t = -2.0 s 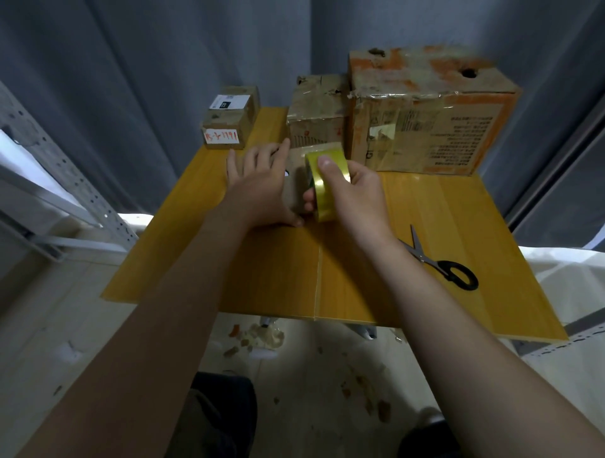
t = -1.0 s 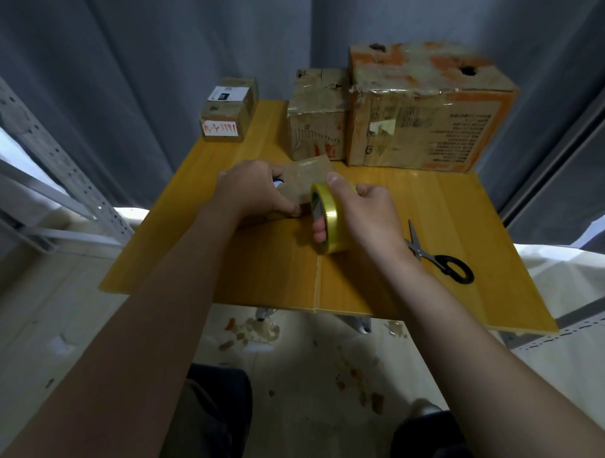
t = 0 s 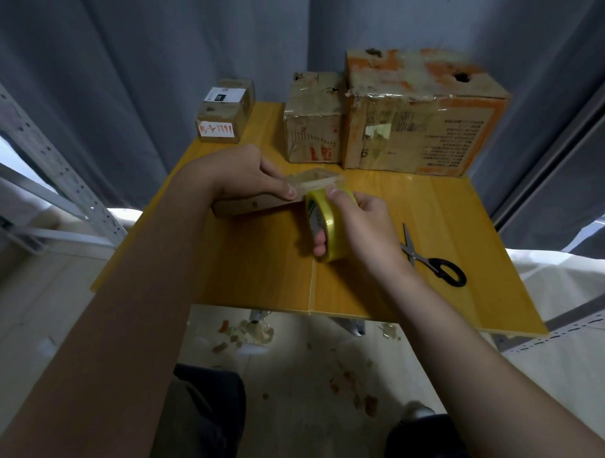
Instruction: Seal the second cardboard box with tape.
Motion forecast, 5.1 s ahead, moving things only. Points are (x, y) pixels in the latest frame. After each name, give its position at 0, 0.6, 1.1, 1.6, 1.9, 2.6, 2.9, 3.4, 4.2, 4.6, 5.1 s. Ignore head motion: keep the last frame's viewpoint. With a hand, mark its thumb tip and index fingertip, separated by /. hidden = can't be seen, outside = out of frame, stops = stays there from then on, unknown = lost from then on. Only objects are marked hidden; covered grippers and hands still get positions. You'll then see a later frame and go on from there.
flat brown cardboard box: (278, 196) (277, 190) (277, 217) (271, 301) (271, 307) (268, 305) (264, 317) (268, 346) stops
yellowish packing tape roll: (327, 224) (325, 223) (314, 253) (311, 365) (303, 379) (302, 396) (299, 393) (297, 384) (313, 383) (307, 388) (304, 391)
black-handled scissors: (423, 260) (423, 260) (423, 260) (423, 260) (423, 260) (423, 260) (423, 260) (423, 260) (404, 259) (389, 343) (371, 340)
left hand: (302, 191)/(296, 185) (263, 232)/(249, 164) (285, 229)/(299, 200) (281, 299)/(304, 270) (287, 301)/(308, 260) (285, 303)/(307, 260) (266, 306)/(294, 261) (300, 346)/(300, 341) (307, 331)/(317, 336) (306, 334)/(313, 329) (307, 336)/(318, 349)
right hand: (328, 187)/(321, 201) (327, 188)/(320, 199) (314, 214)/(305, 232) (308, 326)/(288, 337) (305, 343)/(293, 355) (307, 355)/(296, 370) (302, 357)/(297, 371) (312, 341)/(304, 379) (393, 278)/(420, 287) (411, 399)/(403, 364) (381, 379)/(399, 362)

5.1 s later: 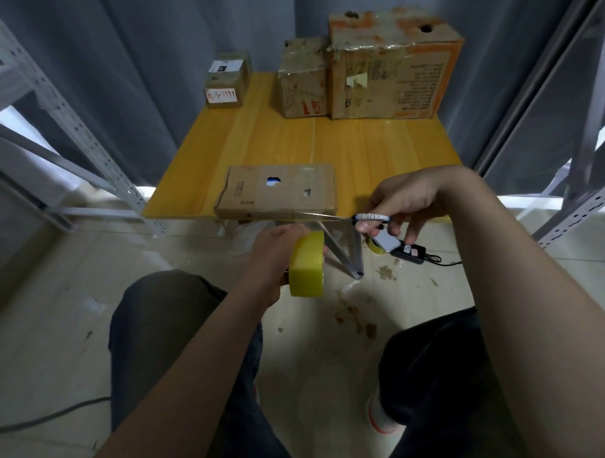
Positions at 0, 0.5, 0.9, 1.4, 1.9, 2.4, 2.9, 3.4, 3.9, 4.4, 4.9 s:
yellowish packing tape roll: (307, 263) (306, 265) (306, 264) (302, 269) (290, 268) (288, 263) (266, 178) (301, 148) (330, 123) (339, 120) (343, 110)
black-handled scissors: (352, 219) (346, 220) (345, 219) (345, 218) (346, 222) (345, 220) (351, 229) (381, 167) (372, 124) stops
left hand: (307, 227)/(315, 233) (306, 226)/(314, 231) (308, 224)/(314, 227) (308, 234)/(300, 231) (303, 232)/(298, 234) (304, 228)/(298, 236) (257, 163)/(254, 162) (287, 110)/(298, 105) (332, 105)/(323, 76) (343, 106)/(334, 91) (354, 104)/(340, 57)
right hand: (357, 236)/(373, 236) (354, 231)/(361, 233) (353, 229)/(358, 230) (354, 228)/(359, 229) (354, 234)/(367, 235) (347, 238)/(365, 243) (359, 250)/(366, 246) (377, 187)/(399, 178) (336, 89)/(336, 91) (339, 83)/(341, 83) (346, 94)/(374, 75)

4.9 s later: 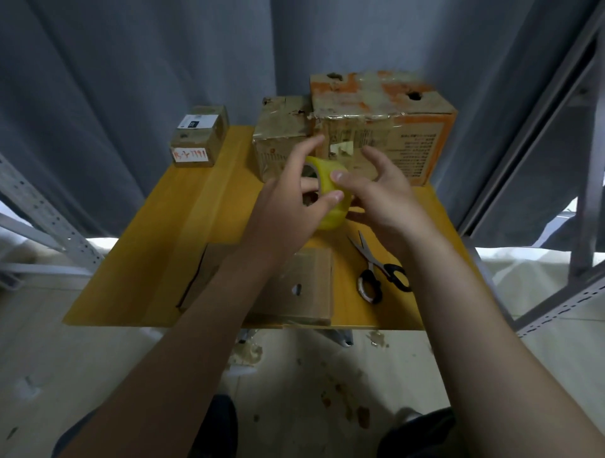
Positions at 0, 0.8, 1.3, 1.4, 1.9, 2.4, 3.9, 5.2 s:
flat brown cardboard box: (274, 285) (260, 282) (262, 265) (269, 254) (308, 239) (309, 236) (317, 253) (319, 238)
yellowish packing tape roll: (326, 193) (358, 204) (360, 206) (360, 206) (360, 206) (360, 206) (360, 206) hidden
left hand: (339, 191)/(321, 137) (270, 247)/(270, 246) (255, 229)/(224, 205) (254, 220)/(239, 223) (294, 200)/(296, 215) (293, 199)/(298, 204) (336, 259)/(325, 179) (350, 266)/(296, 165)
right hand: (330, 176)/(361, 150) (333, 190)/(339, 170) (280, 234)/(298, 204) (286, 227)/(308, 196) (373, 141)/(345, 177) (381, 147)/(354, 158) (354, 139)/(326, 168) (372, 127)/(350, 134)

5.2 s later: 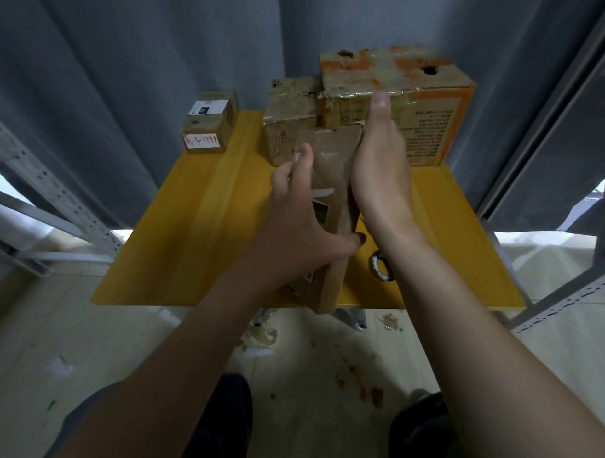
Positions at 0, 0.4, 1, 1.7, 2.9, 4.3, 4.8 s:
flat brown cardboard box: (331, 215) (322, 186) (346, 223) (328, 213) (284, 240) (270, 247) (270, 247)
yellowish packing tape roll: hidden hidden hidden hidden (365, 180) (264, 254) (249, 356)
left hand: (363, 244)/(307, 145) (340, 221)/(309, 147) (364, 219)/(340, 168) (307, 206)/(313, 164) (294, 285)/(304, 209) (269, 219)/(266, 238) (259, 306)/(242, 296)
right hand: (384, 100)/(362, 110) (360, 112)/(344, 138) (356, 91)/(374, 108) (401, 109)/(360, 144) (371, 197)/(362, 175) (275, 187)/(280, 192) (251, 200)/(256, 206)

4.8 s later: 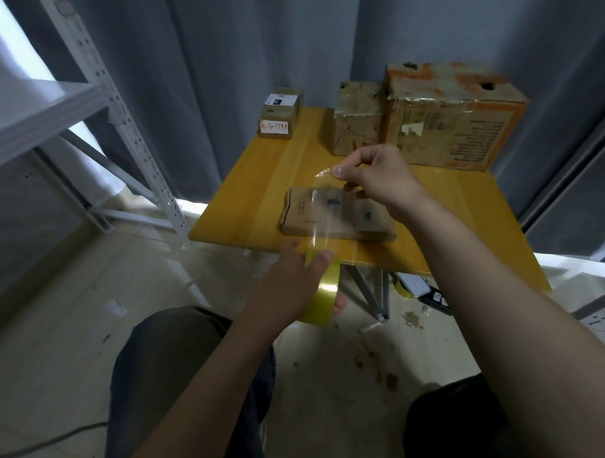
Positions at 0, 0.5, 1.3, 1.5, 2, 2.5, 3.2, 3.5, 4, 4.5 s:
flat brown cardboard box: (337, 213) (337, 213) (337, 213) (336, 212) (334, 213) (337, 235) stops
yellowish packing tape roll: (320, 286) (327, 287) (330, 273) (330, 274) (329, 278) (336, 312) (329, 303) (330, 315) (333, 307) (336, 305)
black-handled scissors: (436, 219) (436, 219) (436, 219) (436, 219) (436, 219) (436, 219) (436, 219) (436, 219) (436, 219) (447, 234)
left hand: (332, 249)/(311, 246) (340, 249)/(336, 253) (340, 232)/(345, 249) (340, 232)/(346, 250) (339, 237)/(345, 249) (345, 274)/(343, 272) (343, 266)/(343, 271) (341, 275)/(343, 287) (342, 267)/(345, 274) (346, 266)/(351, 275)
right hand: (333, 169)/(337, 174) (339, 166)/(341, 171) (337, 176)/(343, 184) (338, 180)/(353, 164) (321, 184)/(328, 193) (324, 198)/(334, 207) (301, 201)/(321, 189) (300, 201)/(321, 190) (393, 207)/(402, 203) (442, 234)/(450, 233)

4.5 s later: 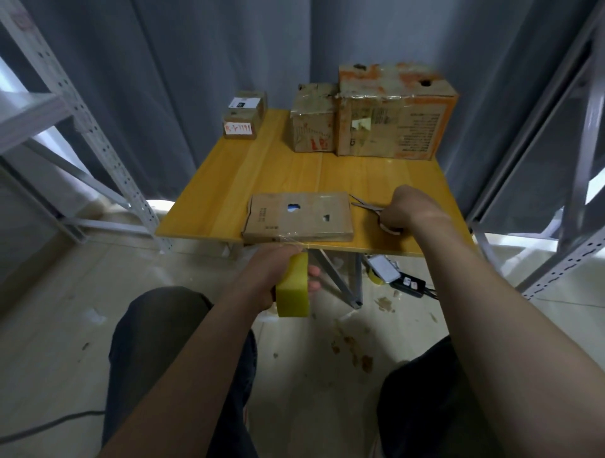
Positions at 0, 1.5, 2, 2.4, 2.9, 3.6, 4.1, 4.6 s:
yellowish packing tape roll: (293, 284) (288, 288) (287, 288) (286, 288) (283, 290) (259, 288) (253, 266) (245, 272)
black-handled scissors: (378, 211) (341, 243) (324, 242) (319, 239) (320, 238) (320, 236) (324, 232) (329, 233)
left hand: (301, 248)/(306, 256) (310, 256)/(308, 258) (308, 254)/(308, 258) (306, 254)/(306, 257) (304, 257)/(305, 259) (291, 271)/(286, 265) (286, 261)/(282, 259) (278, 269)/(274, 272)
right hand: (388, 215)/(394, 214) (346, 257)/(367, 257) (330, 253)/(353, 254) (330, 251)/(347, 249) (334, 249)/(342, 248) (333, 243)/(339, 245) (336, 237)/(344, 241) (341, 243)/(351, 245)

